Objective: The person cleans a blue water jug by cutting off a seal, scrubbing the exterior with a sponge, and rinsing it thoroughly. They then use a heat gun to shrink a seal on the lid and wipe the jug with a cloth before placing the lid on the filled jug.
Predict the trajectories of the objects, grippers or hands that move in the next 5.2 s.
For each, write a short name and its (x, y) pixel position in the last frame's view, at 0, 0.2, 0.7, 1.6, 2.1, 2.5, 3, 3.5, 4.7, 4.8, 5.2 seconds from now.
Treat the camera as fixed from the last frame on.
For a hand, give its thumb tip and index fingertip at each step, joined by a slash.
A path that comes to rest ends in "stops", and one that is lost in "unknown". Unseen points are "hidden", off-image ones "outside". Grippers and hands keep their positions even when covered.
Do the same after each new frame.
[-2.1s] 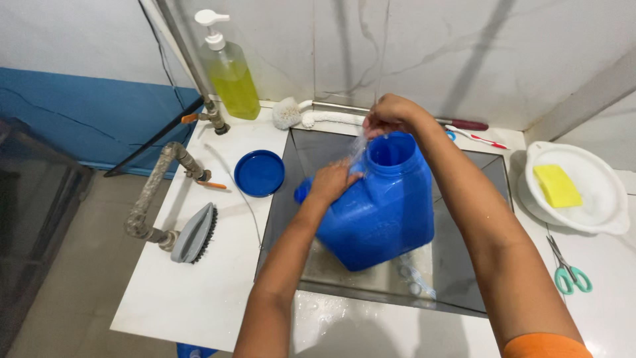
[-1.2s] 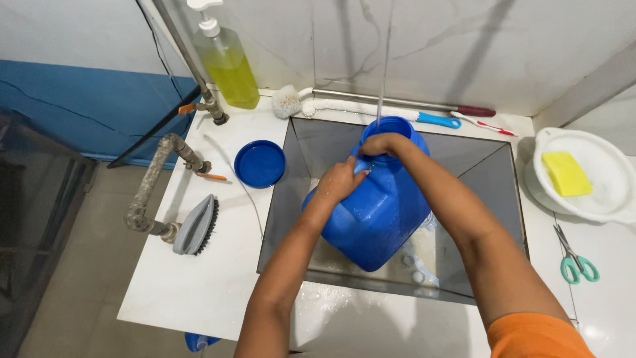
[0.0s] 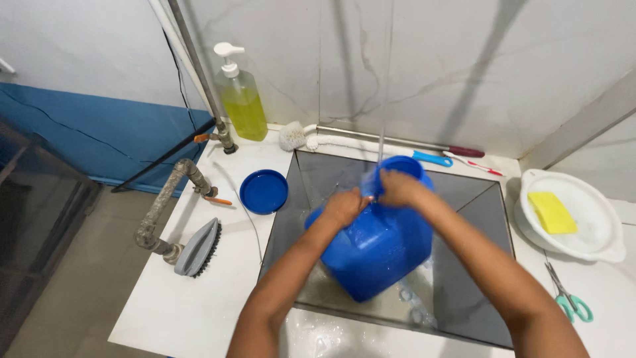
blue water jug: (378, 237) (377, 242) (333, 133) (280, 127) (298, 151) (361, 190) (436, 159) (377, 211) (383, 231) (378, 234) (386, 241)
left hand: (374, 199)/(358, 198) (367, 210)/(363, 217) (268, 210)/(290, 210) (170, 228)/(198, 221) (189, 246)/(213, 242) (206, 184)/(204, 154) (627, 161)/(621, 104) (352, 153)/(332, 136) (369, 203)/(356, 192) (368, 202)/(351, 201) (341, 220)/(346, 214)
right hand: (378, 200)/(381, 175) (368, 205)/(362, 181) (362, 29)/outside (354, 11)/outside (347, 28)/(371, 23) (450, 172)/(447, 158) (434, 180)/(425, 160) (475, 194)/(497, 182) (371, 143)/(368, 147) (369, 153)/(375, 155) (372, 203)/(374, 176)

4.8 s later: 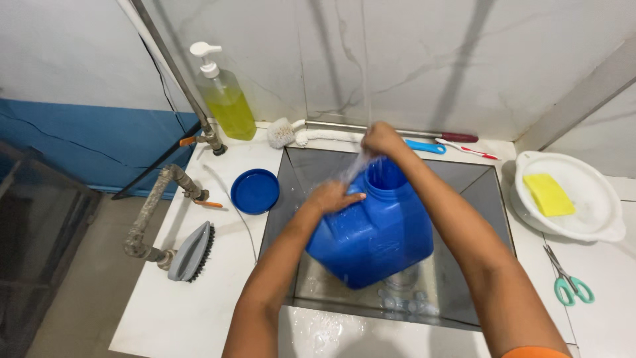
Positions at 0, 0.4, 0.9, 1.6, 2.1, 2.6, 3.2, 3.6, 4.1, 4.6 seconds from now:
blue water jug: (374, 227) (381, 233) (321, 159) (253, 149) (365, 159) (440, 171) (478, 180) (473, 179) (473, 177) (474, 146)
long orange valve lever: (210, 204) (210, 204) (210, 204) hidden hidden (204, 191) (189, 190) (184, 184) (193, 187) (206, 199)
left hand: (361, 195)/(345, 195) (336, 215)/(341, 209) (272, 235)/(290, 231) (143, 254)/(172, 241) (184, 177)/(208, 169) (208, 169)/(185, 168) (183, 170)/(185, 167) (188, 170)/(179, 165) (201, 177)/(181, 168) (218, 160)/(210, 149)
right hand: (359, 145)/(365, 147) (364, 196)/(364, 169) (331, 27)/outside (329, 17)/(344, 13) (436, 122)/(434, 110) (398, 213)/(393, 201) (407, 218)/(402, 203) (401, 217)/(397, 200) (400, 220)/(397, 202) (399, 211)/(395, 188)

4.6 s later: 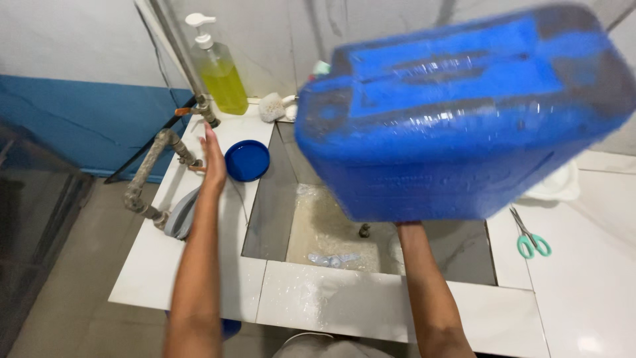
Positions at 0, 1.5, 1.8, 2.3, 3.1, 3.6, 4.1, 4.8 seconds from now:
blue water jug: (452, 119) (370, 203) (350, 204) (368, 225) outside outside outside outside
left hand: (213, 133)/(206, 124) (368, 176)/(366, 169) (331, 205)/(324, 197) (343, 205)/(319, 210) outside outside outside outside
right hand: (384, 181)/(381, 160) (374, 173)/(375, 147) (442, 173)/(440, 163) (462, 209)/(460, 204) outside outside outside outside

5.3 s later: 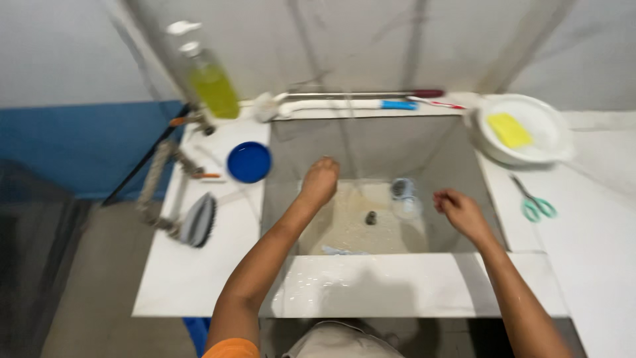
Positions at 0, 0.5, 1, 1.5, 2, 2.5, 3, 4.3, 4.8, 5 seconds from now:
round blue jug lid: (248, 162) (320, 130) (338, 112) (358, 126) (372, 183) (403, 174) (479, 214) outside outside outside
short orange valve lever: (178, 121) (178, 121) (178, 121) (178, 121) (196, 139) hidden hidden hidden hidden hidden
left hand: (328, 177)/(334, 171) (324, 135)/(320, 135) (349, 135)/(353, 133) (259, 133)/(248, 119) (232, 145)/(213, 136) (380, 172)/(385, 167) (474, 203)/(460, 188) outside outside outside
right hand: (445, 200)/(436, 195) (349, 106)/(347, 108) (351, 125)/(349, 122) (367, 153)/(353, 146) (367, 178)/(372, 168) (472, 180)/(470, 162) outside unknown

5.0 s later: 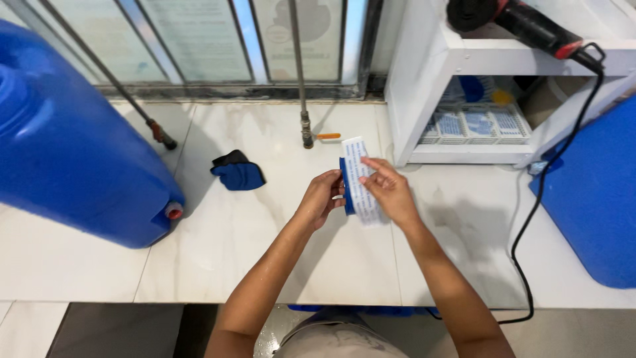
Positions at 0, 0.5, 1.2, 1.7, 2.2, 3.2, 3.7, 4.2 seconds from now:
round blue jug lid: (347, 186) (311, 189) (288, 160) (316, 177) (297, 179) (285, 182) (291, 177) (294, 162)
printed plastic shrink seal: (362, 181) (314, 186) (302, 179) (313, 173) (295, 178) (284, 182) (290, 178) (298, 162)
left hand: (337, 171)/(351, 177) (302, 179)/(309, 179) (271, 161)/(278, 157) (296, 172)/(305, 172) (285, 182)/(293, 177) (276, 186)/(283, 175) (285, 179)/(290, 170) (289, 152)/(296, 149)
right hand: (362, 181)/(361, 160) (323, 176)/(321, 156) (334, 186)/(327, 166) (339, 169)/(332, 151) (312, 164)/(313, 147) (296, 171)/(284, 169) (310, 165)/(298, 163) (490, 48)/(514, 17)

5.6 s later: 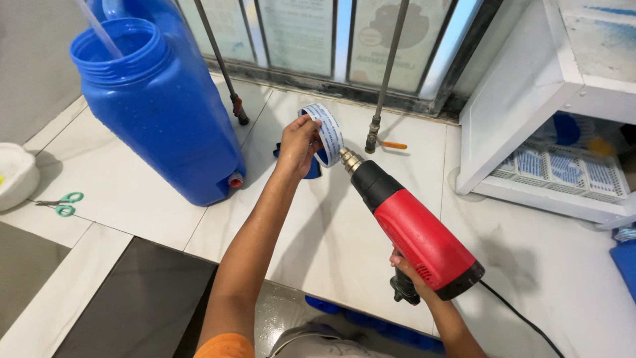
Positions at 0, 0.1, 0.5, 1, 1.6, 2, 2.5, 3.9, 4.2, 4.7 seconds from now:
round blue jug lid: (321, 134) (319, 135) (321, 129) (324, 120) (322, 131) (332, 138) (327, 125) (329, 124) (325, 135) (283, 193)
printed plastic shrink seal: (326, 132) (324, 133) (325, 127) (317, 140) (295, 129) (310, 129) (313, 125) (298, 124) (296, 135) hidden
red and black heat gun: (417, 234) (417, 235) (418, 234) (440, 225) (456, 201) (460, 187) (441, 215) (445, 205) (414, 196) (425, 199)
left hand: (318, 122)/(321, 118) (317, 122)/(321, 119) (319, 116)/(323, 114) (291, 109)/(300, 108) (288, 126)/(297, 118) (303, 133)/(313, 122) (301, 120)/(312, 112) (337, 162)/(350, 143) (329, 175)/(341, 154) (289, 218)/(296, 206)
right hand: (391, 257)/(395, 245) (390, 258)/(394, 245) (393, 258)/(395, 244) (419, 256)/(410, 243) (447, 234)/(427, 225) (449, 221)/(428, 213) (426, 250)/(416, 235) (425, 233)/(423, 218) (402, 225)/(401, 211) (422, 229)/(412, 222)

